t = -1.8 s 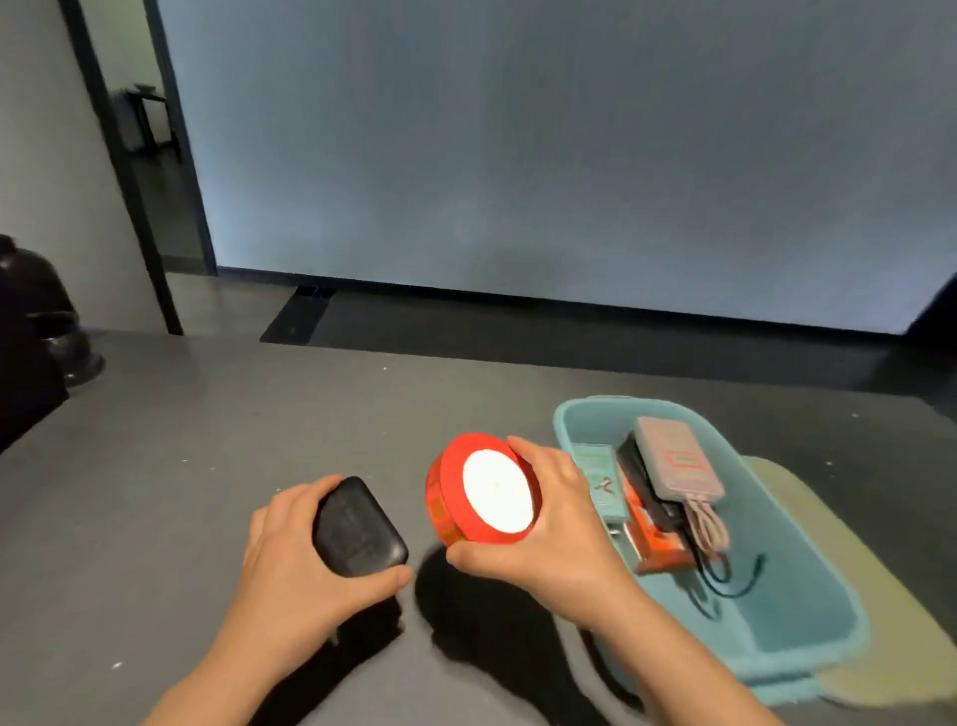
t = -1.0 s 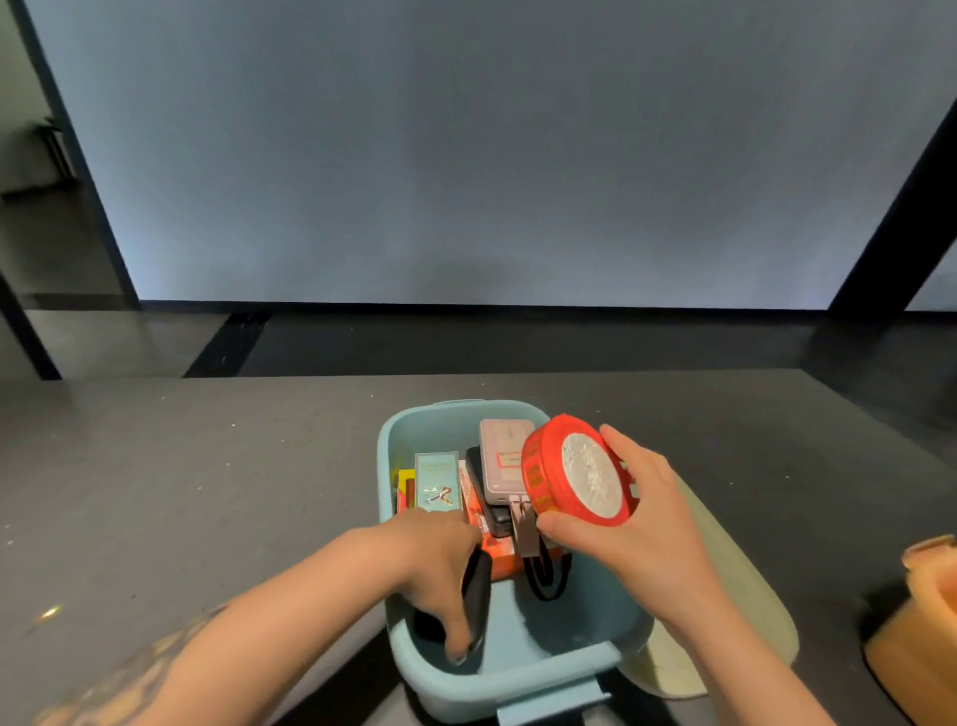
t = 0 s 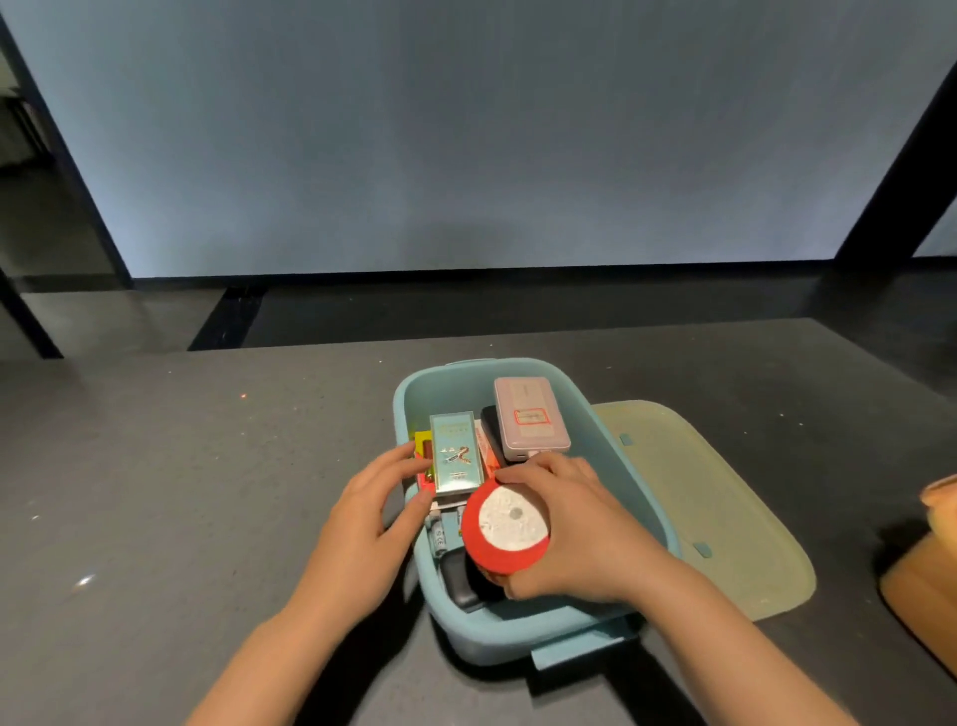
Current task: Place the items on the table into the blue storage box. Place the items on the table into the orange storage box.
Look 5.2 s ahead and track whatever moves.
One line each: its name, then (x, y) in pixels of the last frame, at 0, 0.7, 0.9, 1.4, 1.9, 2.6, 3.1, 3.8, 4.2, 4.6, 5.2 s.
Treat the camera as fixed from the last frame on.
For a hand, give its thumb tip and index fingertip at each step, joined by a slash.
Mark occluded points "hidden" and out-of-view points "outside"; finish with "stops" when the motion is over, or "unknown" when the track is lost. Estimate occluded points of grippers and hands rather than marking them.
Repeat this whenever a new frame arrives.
red round tape roll with white center: (505, 524) (481, 562) (496, 587) (496, 587) hidden hidden hidden hidden hidden hidden hidden
left hand: (430, 491)/(439, 456) (426, 513)/(437, 476) (438, 506)/(447, 463) (669, 720)/(707, 670) unknown
right hand: (502, 588)/(490, 466) (505, 588)/(458, 477) (500, 543)/(483, 453) outside/(829, 719) unknown

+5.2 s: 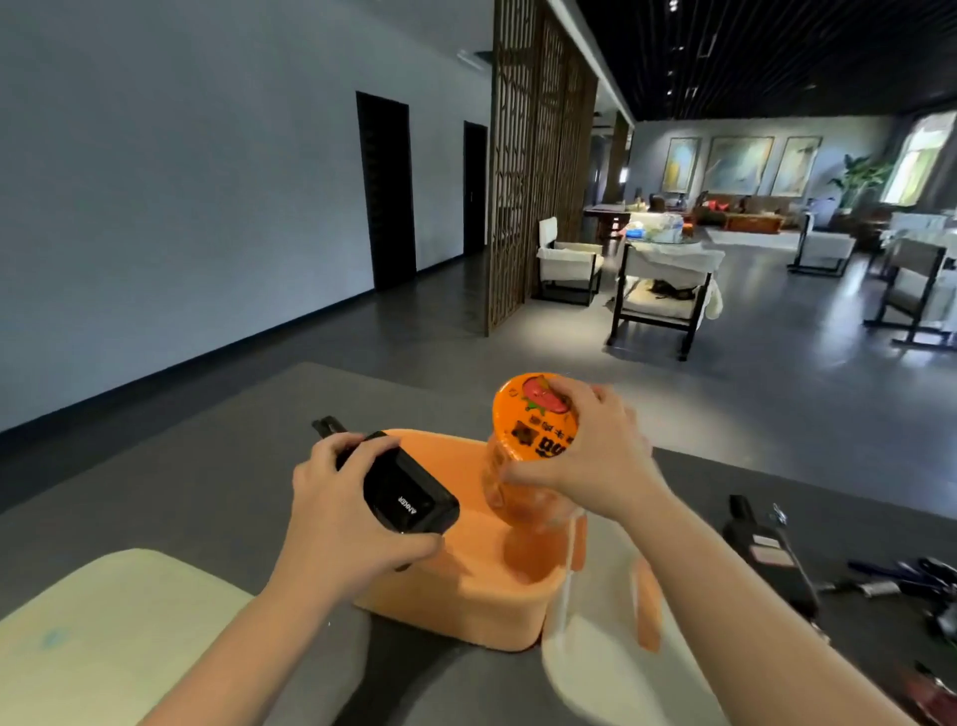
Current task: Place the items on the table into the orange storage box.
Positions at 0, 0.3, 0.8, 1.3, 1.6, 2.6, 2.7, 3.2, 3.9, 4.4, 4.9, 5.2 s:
black power bank with loop strap: (402, 488) (397, 484) (432, 514) (405, 533) stops
orange instant noodle cup: (532, 445) (488, 508) (493, 507) (497, 508) (495, 508) (506, 513) stops
black power bank with stickers: (772, 563) (772, 563) (772, 563) (772, 563) (772, 563) (772, 563) (772, 563) (780, 544) (777, 557) (777, 503) (445, 445) (418, 488)
pack of red batteries: (930, 696) (930, 696) (930, 696) (930, 696) (930, 696) (930, 696) (930, 696) (939, 705) (915, 695) (912, 609) (593, 508) (539, 488)
left hand: (434, 544)/(404, 439) (423, 536)/(406, 451) (439, 556)/(441, 489) (379, 560)/(437, 520) (429, 568)/(438, 514) (613, 490)/(620, 462) (703, 536)/(710, 504) (843, 585)/(769, 521) (818, 584)/(766, 523) (807, 530)/(768, 448) (464, 454)/(433, 393) (433, 513)/(422, 453)
right hand: (501, 470)/(543, 376) (458, 534)/(487, 457) (471, 529)/(495, 462) (471, 527)/(496, 460) (468, 526)/(494, 459) (668, 560)/(686, 508) (749, 605)/(764, 549) outside (881, 687)/(926, 642) (872, 622)/(915, 572) (549, 538)/(582, 480) (496, 519)/(531, 463)

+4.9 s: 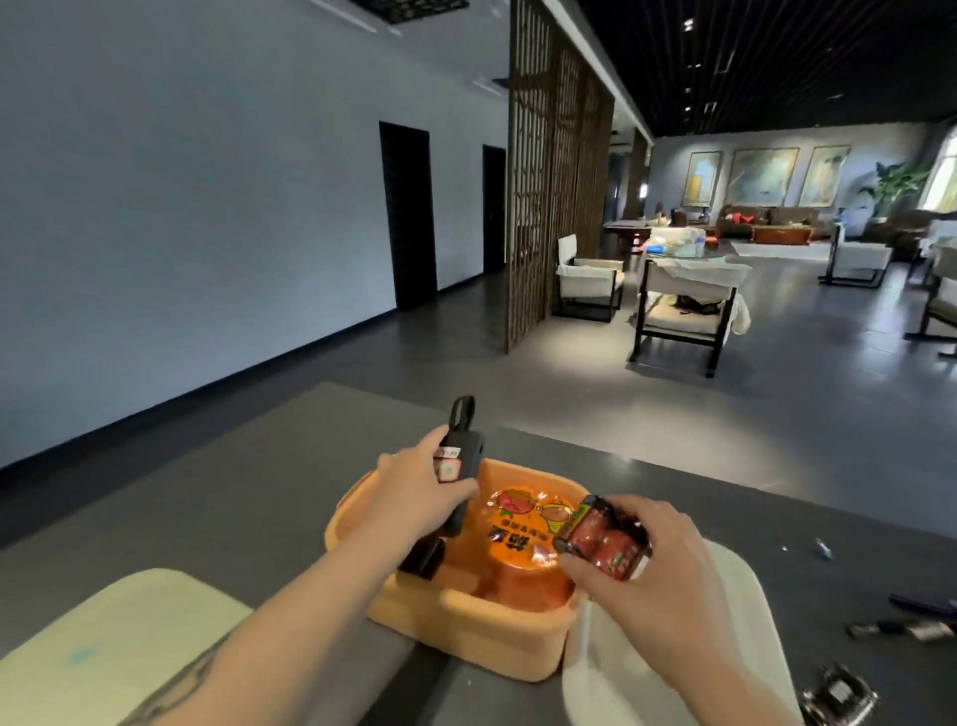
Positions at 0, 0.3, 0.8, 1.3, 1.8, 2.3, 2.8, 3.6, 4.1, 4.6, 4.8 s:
black power bank with stickers: (456, 470) (430, 513) (429, 536) (413, 544) stops
pack of red batteries: (604, 539) (545, 514) (512, 523) (444, 490) (465, 530) (461, 541) stops
dark red toy car: (837, 699) (837, 699) (837, 699) (837, 699) (837, 699) (837, 699) (837, 699) (847, 694) (757, 620) (455, 515) (459, 527)
small blue tube: hidden hidden hidden hidden hidden hidden hidden outside (891, 671) (554, 534) (555, 516)
left hand: (475, 479)/(445, 418) (445, 539)/(435, 477) (434, 576)/(424, 520) (387, 477)/(398, 468) (387, 473)/(398, 461) (403, 490)/(406, 474) (744, 666)/(761, 631) (873, 712)/(844, 673) (784, 634)/(760, 576) (470, 523)/(459, 493) (469, 542)/(456, 520)
right hand: (558, 570)/(591, 509) (504, 549)/(540, 491) (478, 554)/(508, 494) (421, 510)/(441, 470) (465, 536)/(476, 520) (502, 514)/(512, 480) outside outside outside/(902, 699) (558, 576)/(561, 545) (559, 561)/(561, 529)

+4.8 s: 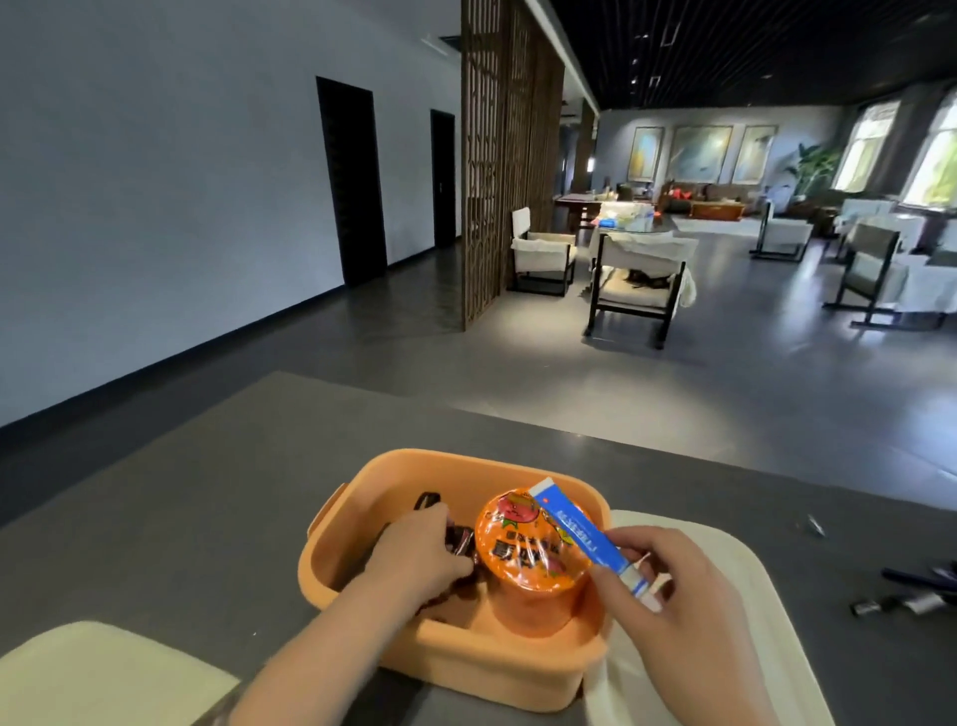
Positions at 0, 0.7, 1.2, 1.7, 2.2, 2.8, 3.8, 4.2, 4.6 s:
dark red toy car: (458, 542) (451, 615) (451, 615) hidden hidden hidden hidden hidden hidden
small blue tube: (589, 537) (524, 549) (472, 611) (472, 601) stops
left hand: (472, 561)/(455, 535) (400, 510)/(407, 501) (381, 517)/(390, 505) (430, 525)/(439, 512) (869, 682)/(907, 667) outside outside outside outside
right hand: (594, 588)/(599, 553) (531, 573)/(531, 550) (453, 551)/(458, 550) (498, 572)/(487, 563) outside outside outside outside outside

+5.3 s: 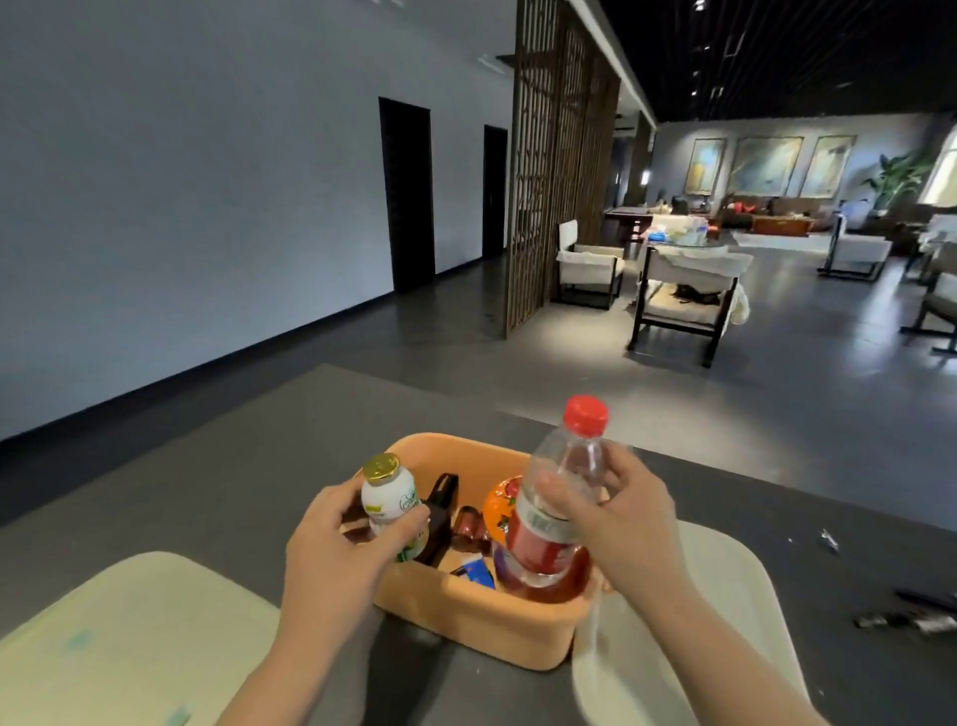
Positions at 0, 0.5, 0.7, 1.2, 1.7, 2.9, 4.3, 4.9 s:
small white drink bottle with gold foil cap: (393, 506) (396, 476) (420, 481) (449, 505) (430, 488) (463, 521) hidden hidden
clear water bottle with red cap: (556, 497) (466, 535) (488, 556) (503, 567) (497, 555) (459, 643) stops
left hand: (425, 518)/(394, 483) (425, 487)/(401, 458) (450, 496)/(431, 465) (478, 518)/(452, 484) (461, 497)/(439, 478) (468, 506)/(453, 493) outside outside
right hand: (533, 482)/(558, 460) (448, 555)/(472, 534) (505, 572)/(521, 544) (531, 569)/(543, 559) (532, 548)/(539, 544) (503, 521)/(509, 486) outside outside

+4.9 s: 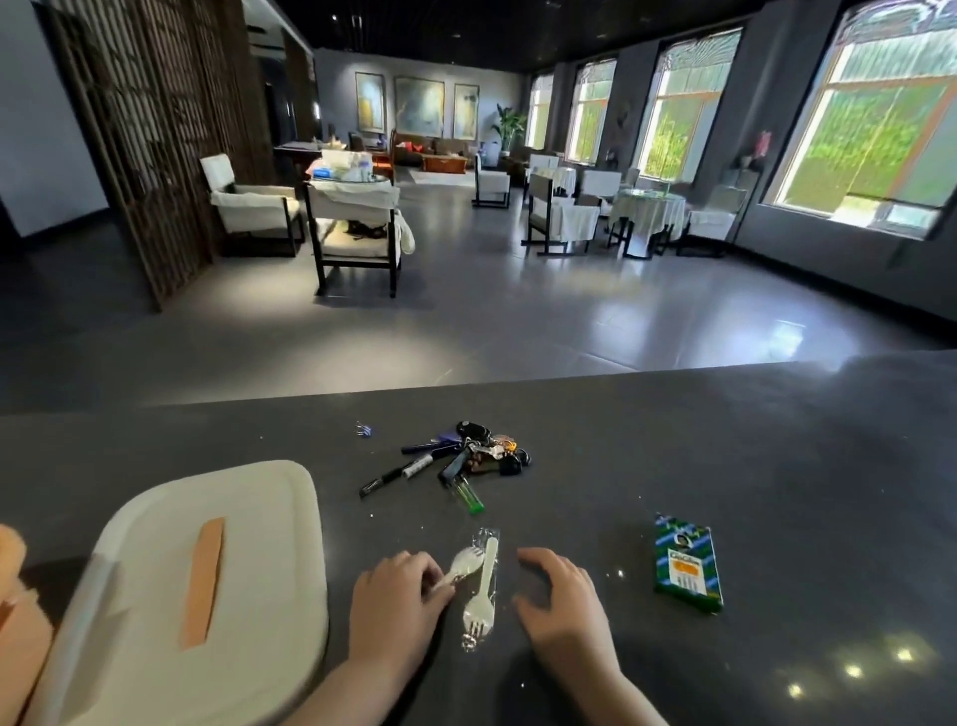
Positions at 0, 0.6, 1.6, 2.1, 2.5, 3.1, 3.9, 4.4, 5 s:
green and blue striped box: (686, 561) (657, 550) outside outside outside outside hidden hidden hidden
wrapped white plastic cutlery: (470, 576) (495, 577) outside outside outside outside hidden hidden hidden
bunch of keys with black fob: (492, 449) (492, 449) (492, 449) (492, 449) (492, 449) (492, 449) (492, 449) (492, 455) (536, 489)
left hand: (460, 581)/(443, 584) (484, 587)/(474, 580) outside outside outside outside (321, 563)/(335, 539) (448, 442)/(458, 429) (496, 448)/(495, 430)
right hand: (517, 599)/(515, 551) (630, 565)/(684, 543) outside outside outside outside (414, 578)/(433, 535) (502, 460)/(496, 429) (527, 483)/(539, 460)

